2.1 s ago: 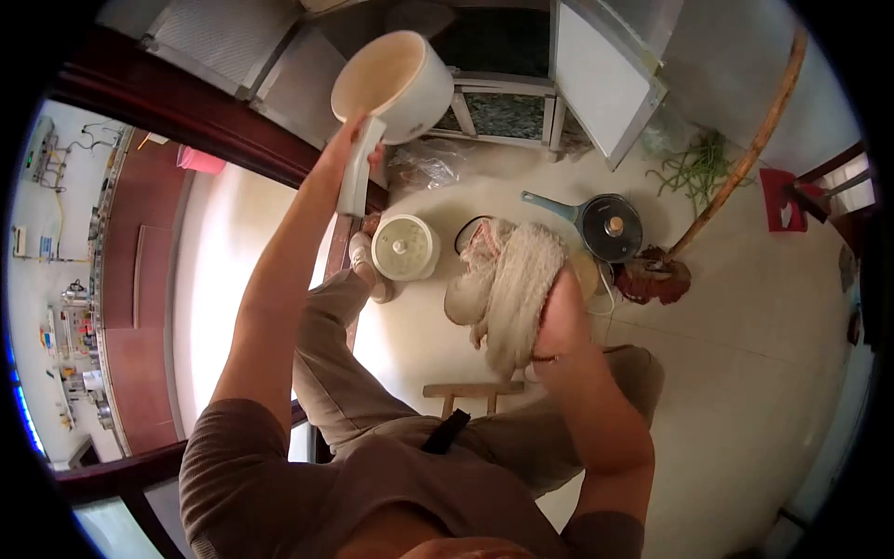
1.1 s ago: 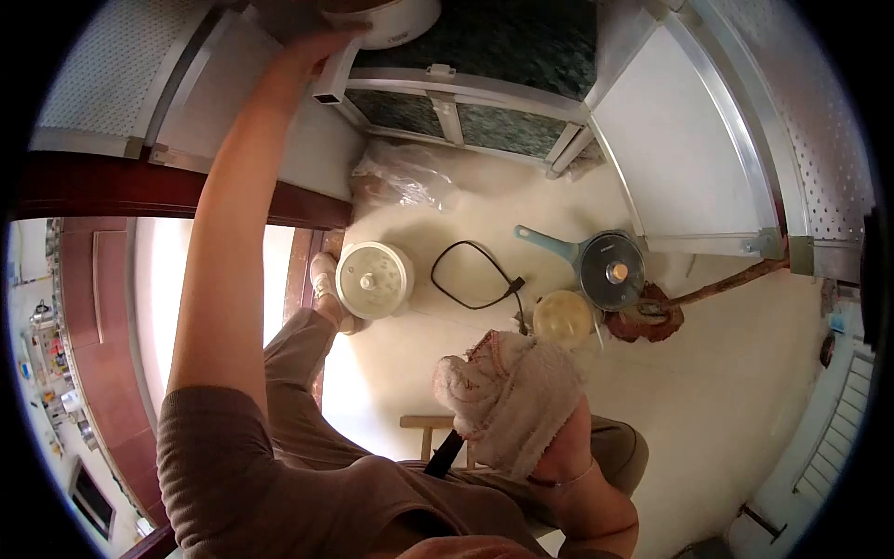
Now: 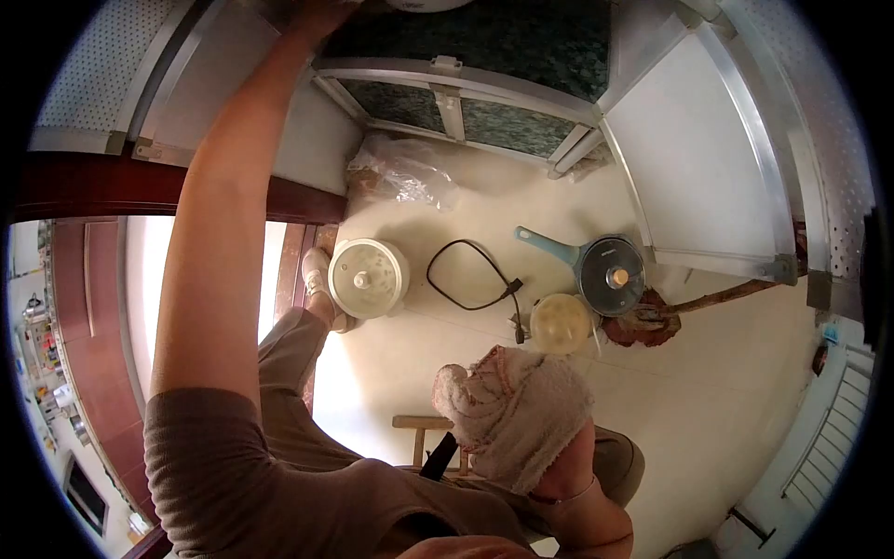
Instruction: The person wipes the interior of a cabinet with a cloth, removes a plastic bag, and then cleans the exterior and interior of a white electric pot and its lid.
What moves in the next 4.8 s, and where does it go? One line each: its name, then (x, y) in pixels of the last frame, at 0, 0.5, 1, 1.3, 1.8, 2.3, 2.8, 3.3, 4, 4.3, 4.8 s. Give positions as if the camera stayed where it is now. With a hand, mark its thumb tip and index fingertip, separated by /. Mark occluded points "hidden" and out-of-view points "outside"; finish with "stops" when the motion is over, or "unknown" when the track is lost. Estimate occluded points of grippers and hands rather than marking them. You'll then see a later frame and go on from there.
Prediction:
white pot with long handle: (423, 4) outside outside outside outside hidden hidden hidden hidden hidden hidden
beige cleaning cloth: (517, 414) (515, 426) (534, 435) (553, 425) (543, 420) (501, 456) (478, 439) (487, 440) (455, 443) (478, 443) (522, 496)
white steamer pot with glass lid: (367, 278) (367, 278) (367, 278) (367, 278) (367, 278) (367, 278) (367, 278) (366, 286) (358, 308) (370, 312) (378, 423)
left hand: (367, 5)/outside (378, 2)/outside outside outside outside (313, 275)/(319, 283) (384, 309)/(389, 310) (372, 308)/(379, 308) (353, 325)/(362, 328) (351, 339)/(373, 333) (318, 457)/(322, 409)
right hand: (563, 371)/(507, 358) (557, 388)/(505, 375) (575, 395)/(525, 381) (598, 385)/(546, 369) (583, 387)/(536, 367) (567, 434)/(518, 416) (531, 412)/(493, 388) (539, 418)/(504, 391) (488, 413)/(449, 401) (512, 410)/(473, 398) (547, 501)/(529, 481)

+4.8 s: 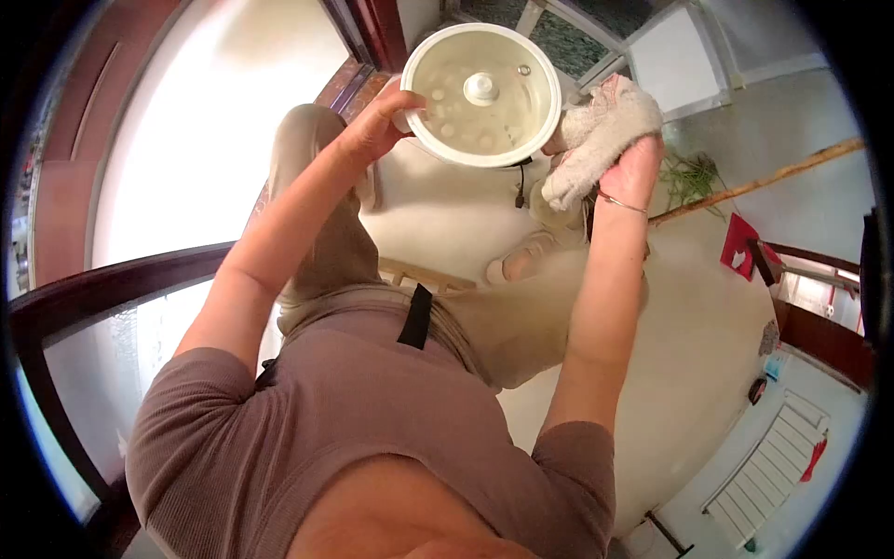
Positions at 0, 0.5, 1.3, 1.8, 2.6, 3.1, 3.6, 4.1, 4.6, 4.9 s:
beige cleaning cloth: (603, 136) (488, 99) (461, 153) (508, 149) (556, 110) (592, 117) (567, 145) (559, 162) (516, 143) (516, 146)
white steamer pot with glass lid: (481, 95) (476, 138) (468, 111) (469, 97) (483, 111) (479, 112) (477, 144) (484, 115) (476, 86) (478, 85)
left hand: (422, 93)/(436, 75) (439, 131)/(438, 105) (424, 110)/(431, 113) (420, 95)/(428, 95) (427, 101)/(442, 99) (418, 99)/(436, 98) (423, 111)/(440, 108) (399, 62)/(431, 65) (446, 98)/(429, 75) (442, 98)/(435, 76)
right hand: (634, 94)/(621, 81) (497, 97)/(499, 77) (471, 147)/(468, 125) (523, 144)/(517, 124) (571, 91)/(573, 66) (599, 94)/(585, 87) (568, 120)/(548, 112) (560, 133)/(544, 121) (526, 117)/(537, 109) (531, 119)/(544, 107)

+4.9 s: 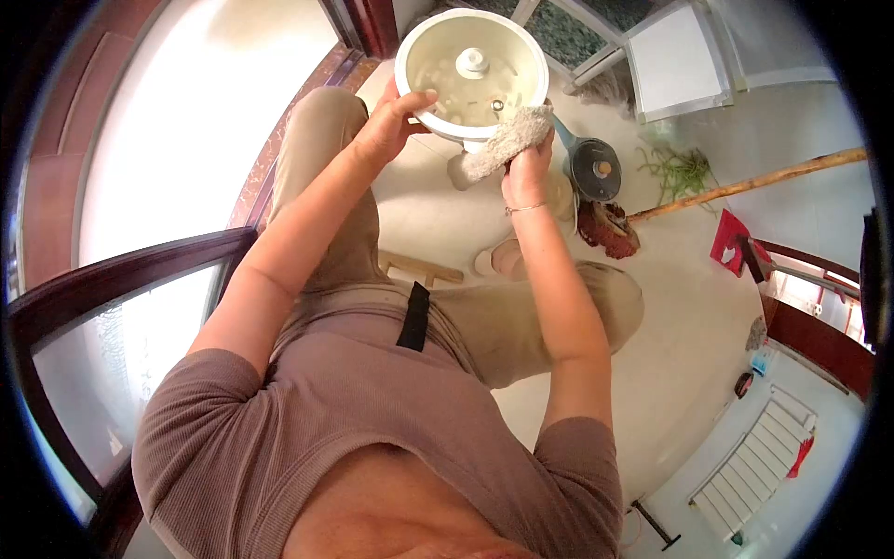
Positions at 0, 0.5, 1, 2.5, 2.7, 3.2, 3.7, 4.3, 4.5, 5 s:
beige cleaning cloth: (508, 141) (557, 94) (498, 147) (501, 97) (512, 93) (484, 98) (530, 149) (486, 94) (508, 108) (530, 126)
white steamer pot with glass lid: (471, 77) (482, 136) (454, 120) (455, 154) (455, 154) (454, 156) (451, 129) (457, 164) (447, 151) (453, 157)
left hand: (432, 92)/(426, 67) (432, 135)/(437, 90) (409, 96)/(416, 85) (423, 130)/(430, 103) (422, 126)/(434, 99) (421, 126)/(433, 102) (404, 102)/(418, 82) (423, 129)/(440, 108) (408, 118)/(427, 96) (415, 119)/(435, 96)
right hand: (525, 115)/(538, 101) (563, 80)/(555, 71) (494, 160)/(502, 131) (503, 91)/(503, 75) (509, 89)/(512, 78) (490, 97)/(485, 77) (531, 151)/(540, 127) (499, 95)/(497, 71) (516, 108)/(518, 83) (537, 123)/(536, 98)

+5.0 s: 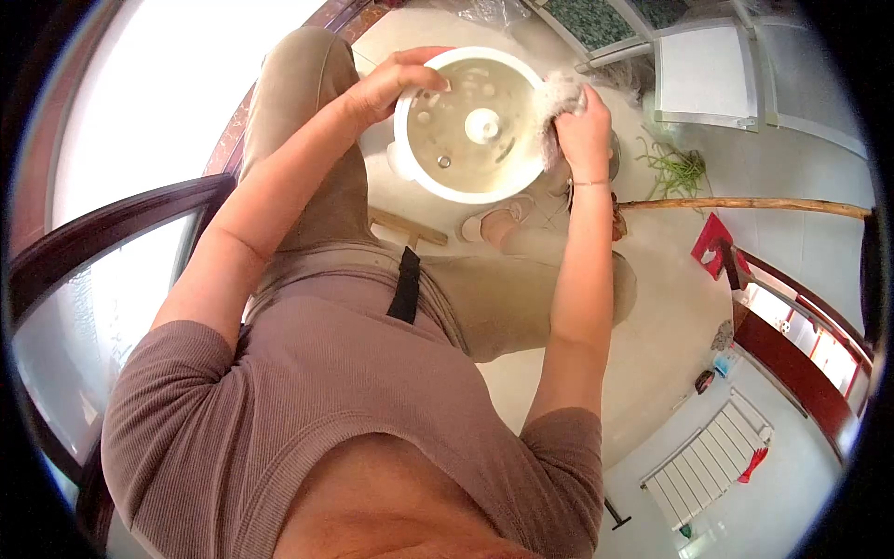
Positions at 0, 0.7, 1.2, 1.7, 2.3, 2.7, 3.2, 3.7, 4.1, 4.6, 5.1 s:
beige cleaning cloth: (556, 106) (551, 120) (540, 143) (564, 83) (567, 102) (512, 104) (470, 130) (590, 102) (546, 147) (558, 173) (594, 179)
white steamer pot with glass lid: (472, 124) (468, 100) (476, 64) (473, 95) (477, 103) (466, 78) (465, 76) (475, 123) (444, 158) (443, 163) (497, 108)
left hand: (440, 78)/(461, 57) (425, 56)/(446, 41) (414, 30)/(422, 35) (428, 54)/(445, 45) (432, 59)/(447, 48) (423, 47)/(434, 34) (424, 42)/(438, 29) (436, 68)/(458, 56) (433, 92)/(465, 86) (444, 86)/(470, 87) outside/(472, 12)
right hand: (564, 105)/(568, 79) (549, 116)/(563, 95) (542, 135)/(555, 115) (569, 85)/(577, 67) (568, 100)/(580, 80) (517, 109)/(536, 91) (482, 132)/(493, 114) (599, 94)/(581, 74) (538, 120)/(515, 110) (553, 157)/(526, 138) (584, 168)/(581, 122)

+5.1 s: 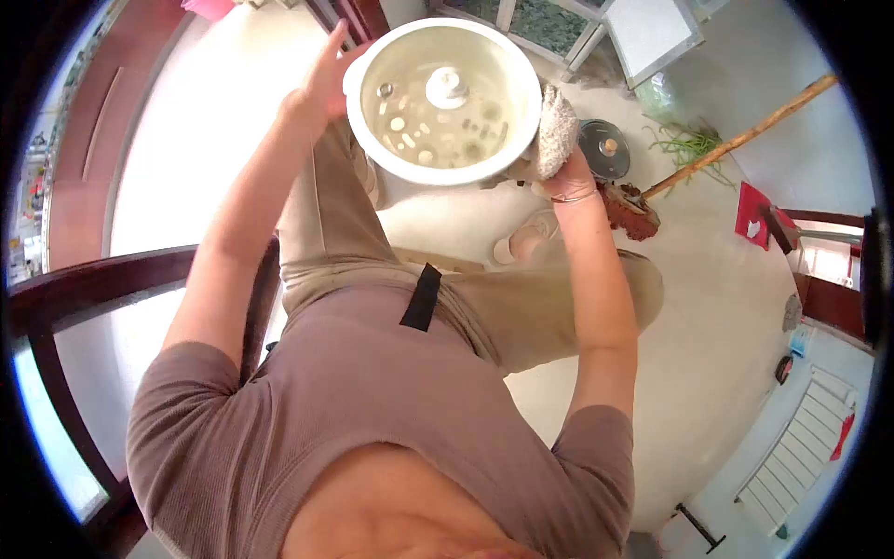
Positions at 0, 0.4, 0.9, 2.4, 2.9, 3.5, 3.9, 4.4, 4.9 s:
beige cleaning cloth: (553, 133) (513, 133) (501, 122) (517, 103) (487, 78) (489, 124) (507, 81) (416, 127) (488, 108)
white steamer pot with glass lid: (443, 101) (455, 79) (447, 87) (446, 116) (450, 124) (436, 76) (443, 92) stops
left hand: (362, 23)/(408, 40) (389, 75)/(417, 79) (396, 82)/(409, 68) (394, 100)/(419, 83) (397, 100)/(421, 88) (379, 77)/(399, 72) (391, 82)/(407, 75) (401, 87)/(411, 84) (401, 87)/(411, 81)
right hand: (533, 123)/(524, 91) (525, 108)/(513, 95) (512, 119)/(520, 92) (518, 92)/(516, 71) (494, 77)/(499, 57) (488, 113)/(512, 93) (506, 71)/(523, 59) (428, 138)/(433, 113) (488, 114)/(500, 99)

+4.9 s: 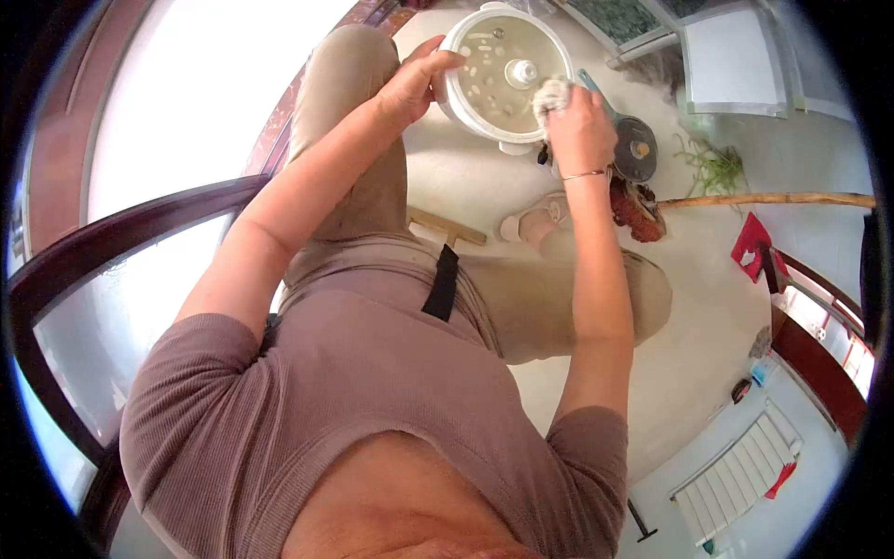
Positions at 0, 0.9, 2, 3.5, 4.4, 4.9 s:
beige cleaning cloth: (552, 101) (534, 112) (523, 113) (529, 122) (518, 116) (539, 102)
left hand: (461, 55)/(469, 46) (460, 65)/(459, 43) (456, 70)/(454, 43) (455, 68)/(450, 37) (456, 68)/(452, 37) (453, 59)/(460, 39)
right hand: (550, 108)/(568, 96) (541, 85)/(543, 74) (532, 89)/(538, 73) (537, 90)/(535, 73) (522, 90)/(536, 76) (541, 91)/(560, 62)

